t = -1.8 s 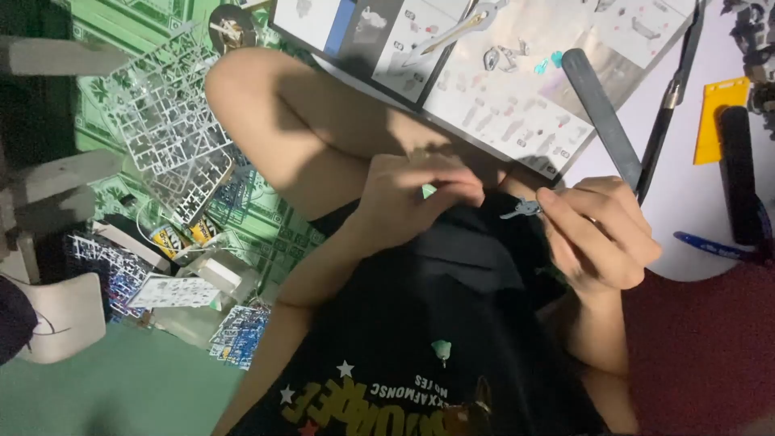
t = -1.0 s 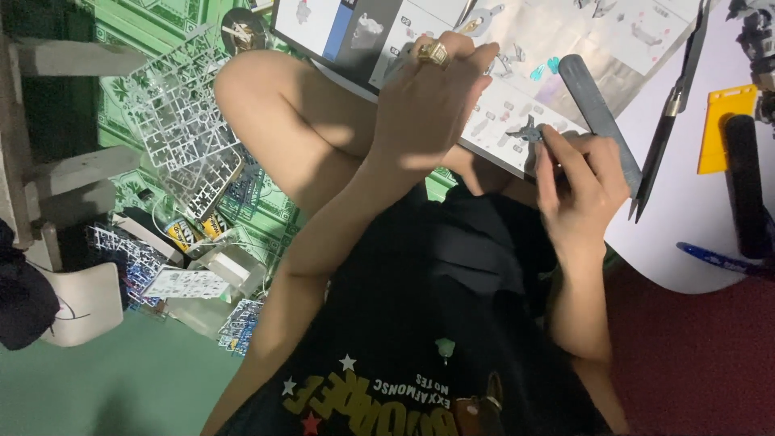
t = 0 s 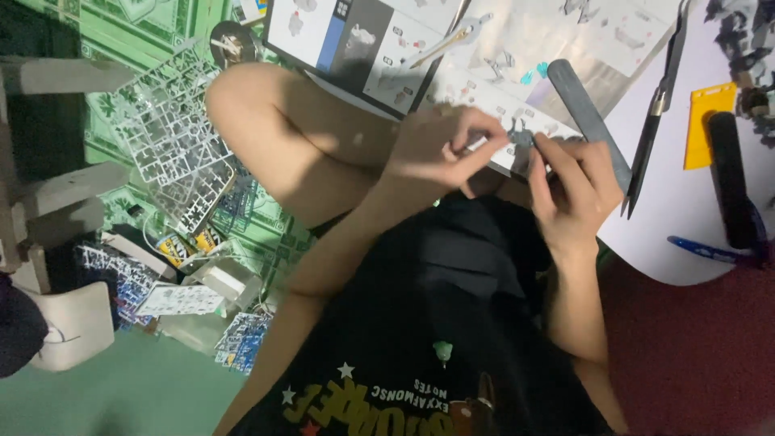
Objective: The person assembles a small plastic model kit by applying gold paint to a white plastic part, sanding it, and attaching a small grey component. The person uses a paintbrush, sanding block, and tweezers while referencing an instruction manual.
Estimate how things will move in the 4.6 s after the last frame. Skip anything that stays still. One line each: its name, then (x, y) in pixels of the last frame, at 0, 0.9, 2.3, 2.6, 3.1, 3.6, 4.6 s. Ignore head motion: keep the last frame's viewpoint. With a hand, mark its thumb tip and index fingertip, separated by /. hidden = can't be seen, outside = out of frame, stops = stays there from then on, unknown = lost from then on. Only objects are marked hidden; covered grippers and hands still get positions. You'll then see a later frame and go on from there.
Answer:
long white blade-shaped model part: (451, 41) (451, 41) (456, 94) (480, 125) (486, 174) (491, 229) (550, 243)
black hobby knife: (651, 125) (651, 125) hidden hidden (717, 144) (706, 311) (635, 315)
grey winged model part with gold tip: (522, 138) (551, 165) (527, 108) stops
small round grey model part: (487, 112) (517, 173) (494, 81) stops
left hand: (502, 149)/(493, 142) (489, 184)/(487, 168) (472, 107)/(467, 104) (490, 145)/(501, 120) (489, 202)/(521, 161) (509, 238)/(547, 205) (532, 259)/(568, 224)
right hand: (536, 145)/(535, 135) (552, 172)/(569, 165) (612, 171)/(630, 153) (682, 153)/(705, 146) (704, 171)/(721, 148) (692, 311)/(715, 290) (633, 300)/(632, 254)

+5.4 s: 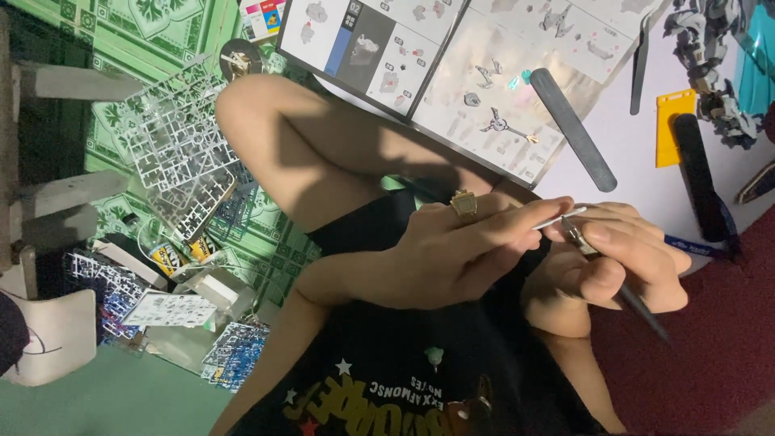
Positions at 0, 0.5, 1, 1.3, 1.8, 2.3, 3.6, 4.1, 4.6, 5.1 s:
long white blade-shaped model part: (541, 224) (541, 220) (540, 217) (543, 220) (545, 221) (543, 214) (526, 237) (528, 245) (515, 218) (465, 189)
black hobby knife: (615, 281) (618, 269) (582, 286) (575, 287) (570, 286) (568, 280) (645, 268) (655, 269) (669, 246) (646, 272)
left hand: (523, 245)/(556, 202) (520, 246)/(550, 202) (532, 237)/(551, 190) (549, 248)/(552, 194) (548, 247)/(557, 195) (546, 238)/(549, 191) (517, 243)/(540, 204) (522, 232)/(569, 202) (496, 163)/(541, 172) (526, 207)/(534, 196)
right hand: (615, 265)/(599, 234) (618, 263)/(595, 224) (553, 251)/(580, 230) (552, 249)/(577, 234) (551, 252)/(578, 236) (546, 239)/(575, 224) (623, 241)/(620, 216) (645, 268)/(627, 224) (609, 221)/(639, 214) (626, 233)/(656, 220)

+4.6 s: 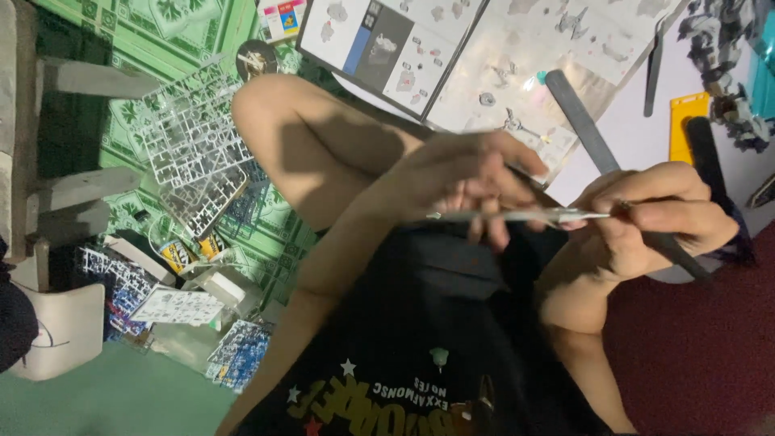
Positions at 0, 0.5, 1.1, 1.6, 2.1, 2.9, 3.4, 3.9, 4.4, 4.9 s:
long white blade-shaped model part: (515, 217) (467, 188) (464, 228) (464, 243) (464, 245) (464, 245) (464, 247) (464, 236) (464, 234) (466, 241)
black hobby knife: (664, 245) (640, 267) (608, 277) (605, 284) (602, 279) (594, 278) (599, 281) (595, 270) (594, 269) (601, 277)
left hand: (495, 162)/(538, 172) (524, 205)/(531, 193) (536, 226)/(536, 219) (529, 269)/(535, 228) (525, 256)/(531, 225) (525, 250)/(531, 220) (522, 262)/(538, 219) (517, 232)/(538, 205) (523, 226)/(536, 211) (523, 250)/(538, 217)
right hand: (606, 221)/(634, 214) (620, 230)/(648, 217) (577, 245)/(600, 233) (576, 252)/(591, 235) (565, 247)/(586, 230) (562, 244)/(588, 230) (561, 240)/(579, 227) (558, 235)/(577, 220) (561, 241)/(581, 226) (568, 241)/(589, 226)

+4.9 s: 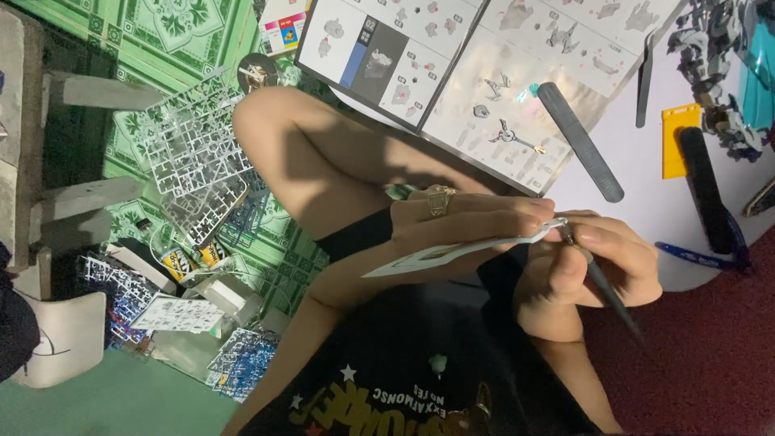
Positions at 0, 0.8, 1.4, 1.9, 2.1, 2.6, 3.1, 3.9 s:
long white blade-shaped model part: (466, 248) (462, 258) (464, 255) (459, 249) (462, 250) (449, 242) (454, 234) (460, 253)
black hobby knife: (602, 285) (597, 287) (591, 281) (589, 277) (616, 283) (650, 257) (625, 293) (612, 291)
left hand: (524, 258)/(538, 225) (521, 275)/(533, 241) (519, 259)/(535, 230) (516, 250)/(532, 227) (515, 248)/(535, 229) (505, 248)/(514, 225) (522, 249)/(523, 224) (512, 262)/(521, 238)
right hand: (569, 248)/(590, 233) (562, 249)/(578, 235) (557, 243)/(572, 231) (552, 249)/(564, 233) (610, 246)/(609, 227) (626, 216)/(623, 195) (616, 272)/(595, 242) (575, 256)/(595, 237)

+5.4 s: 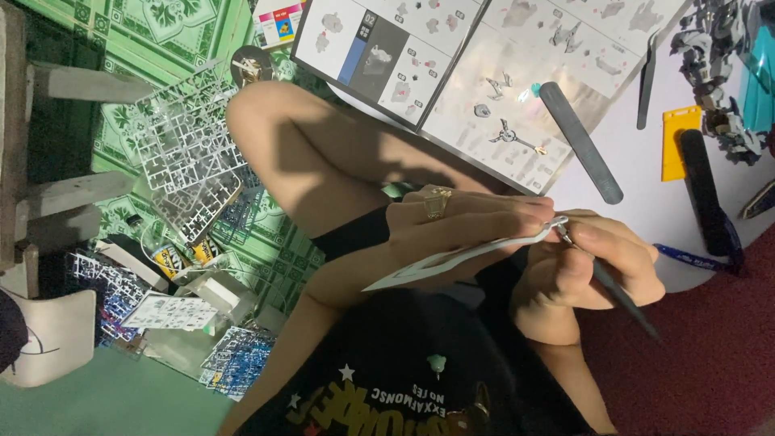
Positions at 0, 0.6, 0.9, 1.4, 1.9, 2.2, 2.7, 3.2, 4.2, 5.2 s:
long white blade-shaped model part: (466, 254) (465, 250) (462, 247) (461, 219) (469, 231) (472, 240) (479, 224) (459, 208) (454, 227) (458, 244)
black hobby knife: (609, 282) (636, 276) (632, 248) (625, 261) (627, 300) (603, 290) (612, 265) (582, 281) (564, 293) (589, 304)
left hand: (526, 251)/(537, 232) (518, 249)/(526, 235) (528, 229)/(537, 226) (525, 269)/(524, 191) (514, 247)/(522, 229) (520, 251)/(532, 239) (534, 243)/(533, 237) (482, 238)/(471, 201) (513, 246)/(511, 224) (528, 272)/(515, 227)
right hand: (577, 250)/(586, 231) (634, 264)/(630, 219) (566, 218)/(599, 206) (556, 225)/(604, 219) (624, 296)/(613, 258) (574, 265)/(601, 249) (573, 227)/(603, 222) (548, 250)/(574, 241) (549, 262)/(570, 237) (573, 278)/(586, 250)

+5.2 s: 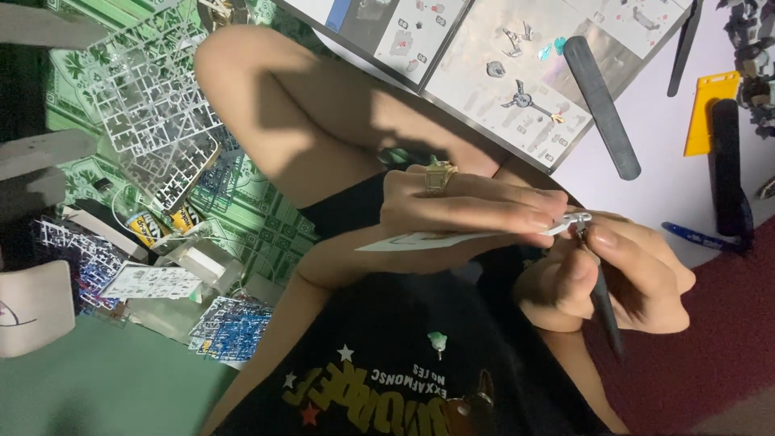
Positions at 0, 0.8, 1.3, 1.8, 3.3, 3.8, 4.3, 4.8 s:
long white blade-shaped model part: (472, 236) (474, 237) (468, 224) (468, 233) (497, 220) (520, 202) (532, 207) (510, 210)
black hobby knife: (601, 294) (597, 287) (594, 293) (623, 260) (625, 321) (634, 272) (614, 245) (619, 282)
left hand: (553, 271)/(544, 221) (530, 261)/(540, 229) (532, 248)/(530, 221) (533, 241)/(532, 231) (552, 242)/(548, 232) (506, 233)/(492, 215) (508, 247)/(488, 223) (484, 240)/(442, 201)
right hand: (585, 266)/(602, 236) (574, 241)/(589, 225) (571, 272)/(595, 235) (571, 215)/(610, 210) (641, 281)/(645, 257) (624, 224)/(651, 228) (592, 210)/(613, 197) (601, 244)/(617, 228)

